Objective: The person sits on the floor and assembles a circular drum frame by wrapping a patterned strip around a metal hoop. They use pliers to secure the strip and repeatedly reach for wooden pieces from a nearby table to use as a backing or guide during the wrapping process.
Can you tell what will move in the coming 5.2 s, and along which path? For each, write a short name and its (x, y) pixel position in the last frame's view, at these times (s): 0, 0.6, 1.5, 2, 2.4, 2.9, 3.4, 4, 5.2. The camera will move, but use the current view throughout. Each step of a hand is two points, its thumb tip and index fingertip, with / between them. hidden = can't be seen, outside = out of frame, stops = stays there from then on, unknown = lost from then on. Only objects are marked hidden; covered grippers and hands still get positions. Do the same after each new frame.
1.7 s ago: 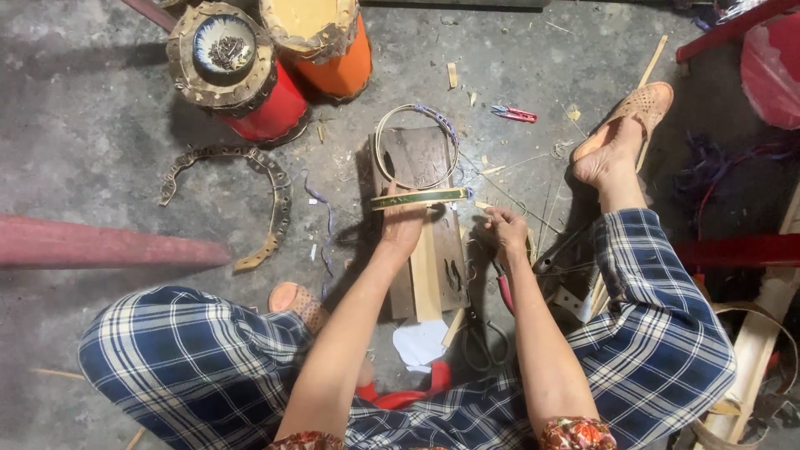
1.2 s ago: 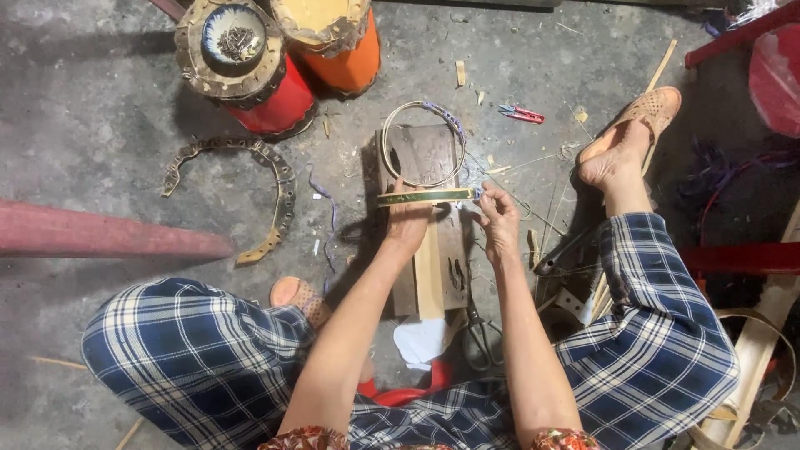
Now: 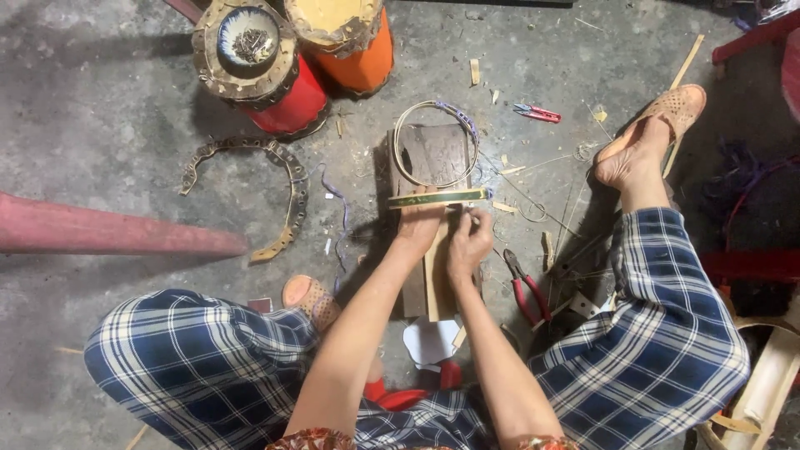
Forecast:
green-banded bamboo hoop: (439, 198) (440, 199) (430, 200) (432, 207) (434, 198) (439, 194) (426, 165) (411, 141) (459, 201)
thin coiled hoop with purple binding: (435, 144) (435, 144) (432, 139) (521, 141) (526, 153) stops
flat pale wooden slat: (435, 271) (435, 271) (435, 271) (435, 271) (435, 271) (435, 271) (430, 238) (422, 210) (442, 247)
left hand: (441, 205)/(440, 201) (437, 200)/(437, 204) (440, 192)/(439, 194) (445, 202)/(440, 194) (443, 198)/(439, 199) (438, 196)/(435, 202) (424, 169)/(424, 178) (412, 148)/(415, 157) (454, 201)/(454, 201)
right hand: (463, 211)/(463, 206) (480, 235)/(484, 233) (475, 164)/(478, 162) (523, 177)/(528, 172) (516, 233)/(520, 232) (462, 308)/(462, 306) (458, 282)/(460, 280) (452, 260)/(452, 259) (446, 242)/(452, 220)

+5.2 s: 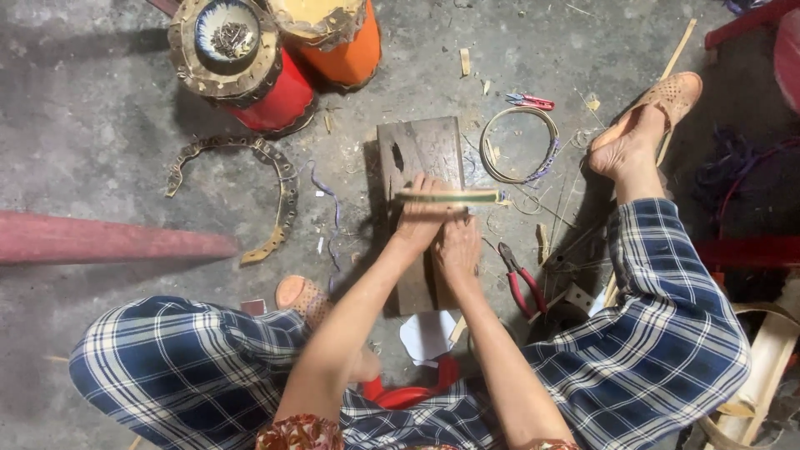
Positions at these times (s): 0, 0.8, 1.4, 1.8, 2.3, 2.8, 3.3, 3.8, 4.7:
green-banded bamboo hoop: (450, 196) (455, 197) (453, 208) (415, 215) (409, 218) (409, 228) (439, 222) (437, 228) (446, 229)
flat pale wooden slat: (434, 243) (434, 244) (439, 252) (438, 218) (435, 235) (417, 164) stops
left hand: (445, 196)/(445, 196) (436, 201)/(427, 183) (432, 195)/(427, 182) (397, 196)/(396, 193) (390, 202)/(387, 200) (394, 207)/(388, 208) (418, 227)/(409, 222) (420, 226)/(412, 221) (426, 226)/(419, 219)
right hand: (438, 238)/(443, 215) (438, 233)/(443, 205) (452, 248)/(452, 250) (435, 243)/(435, 245) (430, 268)/(459, 268) (433, 202)/(444, 202) (474, 234)/(477, 233) (465, 237)/(471, 236) (463, 242)/(464, 240)

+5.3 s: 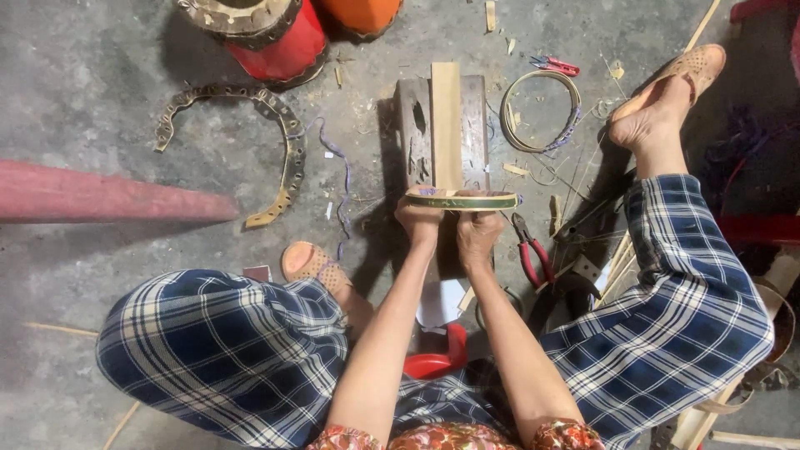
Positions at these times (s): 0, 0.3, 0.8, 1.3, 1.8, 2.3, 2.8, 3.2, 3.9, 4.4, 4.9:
green-banded bamboo hoop: (460, 200) (463, 203) (460, 202) (460, 204) (457, 204) (455, 193) (458, 204) (464, 218) (458, 187) (459, 192) (466, 193)
left hand: (448, 192)/(434, 191) (447, 194)/(434, 191) (446, 192)/(434, 191) (445, 194)/(432, 191) (436, 190)/(425, 189) (431, 193)/(427, 186) (440, 193)/(426, 189) (434, 202)/(429, 213) (427, 191)/(426, 181) (431, 194)/(430, 187) (437, 198)/(437, 188)
right hand: (464, 200)/(457, 200) (465, 199)/(457, 199) (463, 200)/(457, 200) (458, 198)/(452, 198) (449, 195)/(452, 201) (459, 201)/(457, 215) (450, 193)/(453, 200) (454, 193)/(451, 196) (491, 211)/(496, 207) (485, 214)/(487, 212) (476, 198)/(474, 203)

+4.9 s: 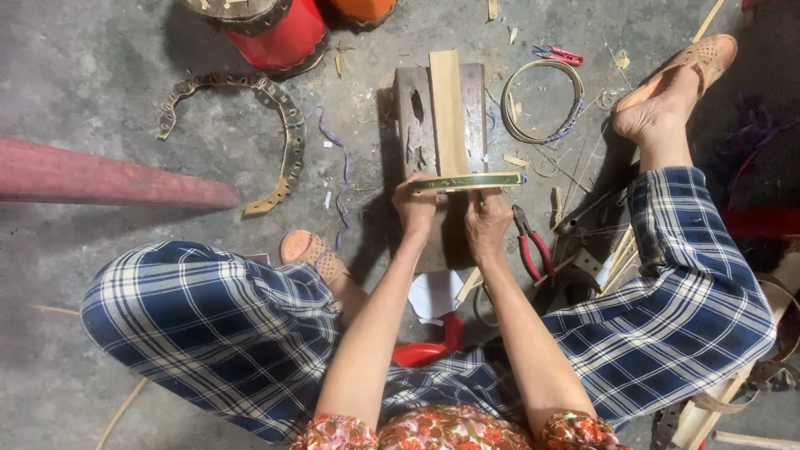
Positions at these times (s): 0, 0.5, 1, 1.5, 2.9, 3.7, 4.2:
green-banded bamboo hoop: (465, 183) (464, 181) (458, 182) (457, 178) (452, 183) (444, 190) (442, 192)
left hand: (437, 188)/(437, 178) (442, 194)/(436, 179) (425, 186)/(424, 177) (428, 184)/(425, 177) (446, 191)/(447, 177) (451, 183)/(452, 191) (446, 181)/(449, 193)
right hand: (475, 187)/(473, 191) (467, 200)/(469, 198) (459, 205)/(459, 201) (461, 191)/(461, 194) (460, 188)/(457, 194) (457, 189)/(455, 191) (484, 185)/(487, 175)

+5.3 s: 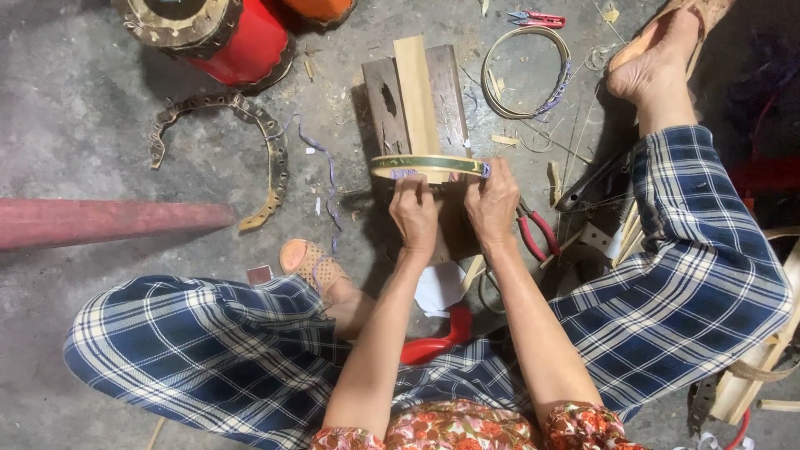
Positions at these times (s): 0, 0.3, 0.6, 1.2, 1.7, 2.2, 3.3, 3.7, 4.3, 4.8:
green-banded bamboo hoop: (430, 166) (428, 178) (429, 176) (430, 175) (431, 178) (431, 184) (434, 190) (437, 185) (435, 189) (434, 192)
red-handled pliers: (534, 226) (534, 226) (534, 226) (534, 226) (534, 226) (534, 226) (521, 222) (520, 231) (445, 212) (451, 213)
left hand: (427, 183)/(428, 181) (417, 191)/(414, 191) (416, 189)/(413, 189) (431, 186)/(430, 186) (430, 185)/(429, 192) (427, 190)/(430, 207) (428, 197)/(432, 212) (429, 196)/(434, 210) (431, 188)/(429, 192) (435, 188)/(433, 186)
right hand: (475, 168)/(474, 171) (476, 169)/(473, 168) (477, 170)/(472, 169) (475, 170)/(472, 170) (474, 167)/(471, 170) (463, 168)/(466, 166) (518, 234)/(544, 226) (502, 259)/(522, 235) (450, 242)/(463, 204) (449, 239)/(463, 204)

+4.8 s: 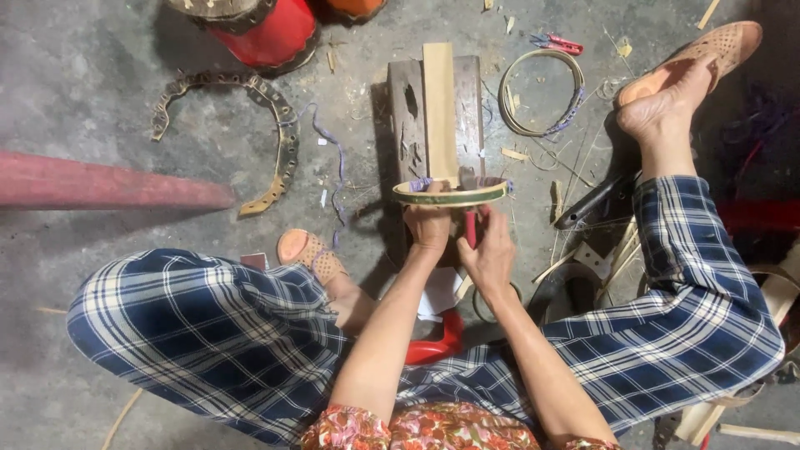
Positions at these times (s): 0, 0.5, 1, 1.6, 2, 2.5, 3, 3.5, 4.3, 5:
green-banded bamboo hoop: (451, 191) (448, 190) (450, 188) (448, 188) (453, 199) (453, 201) (453, 171) (452, 179) (451, 182) (452, 186)
red-handled pliers: (470, 214) (474, 208) (480, 192) (463, 208) (474, 206) (471, 202) (484, 183) (486, 186) (484, 183) (481, 213)
right hand: (461, 240)/(480, 206) (470, 229)/(488, 198) (483, 214)/(491, 170) (461, 230)/(478, 203) (468, 216)/(483, 199) (467, 212)/(486, 191) (485, 207)/(494, 169) (485, 211)/(495, 166) (484, 206)/(494, 163) (479, 229)/(495, 197)

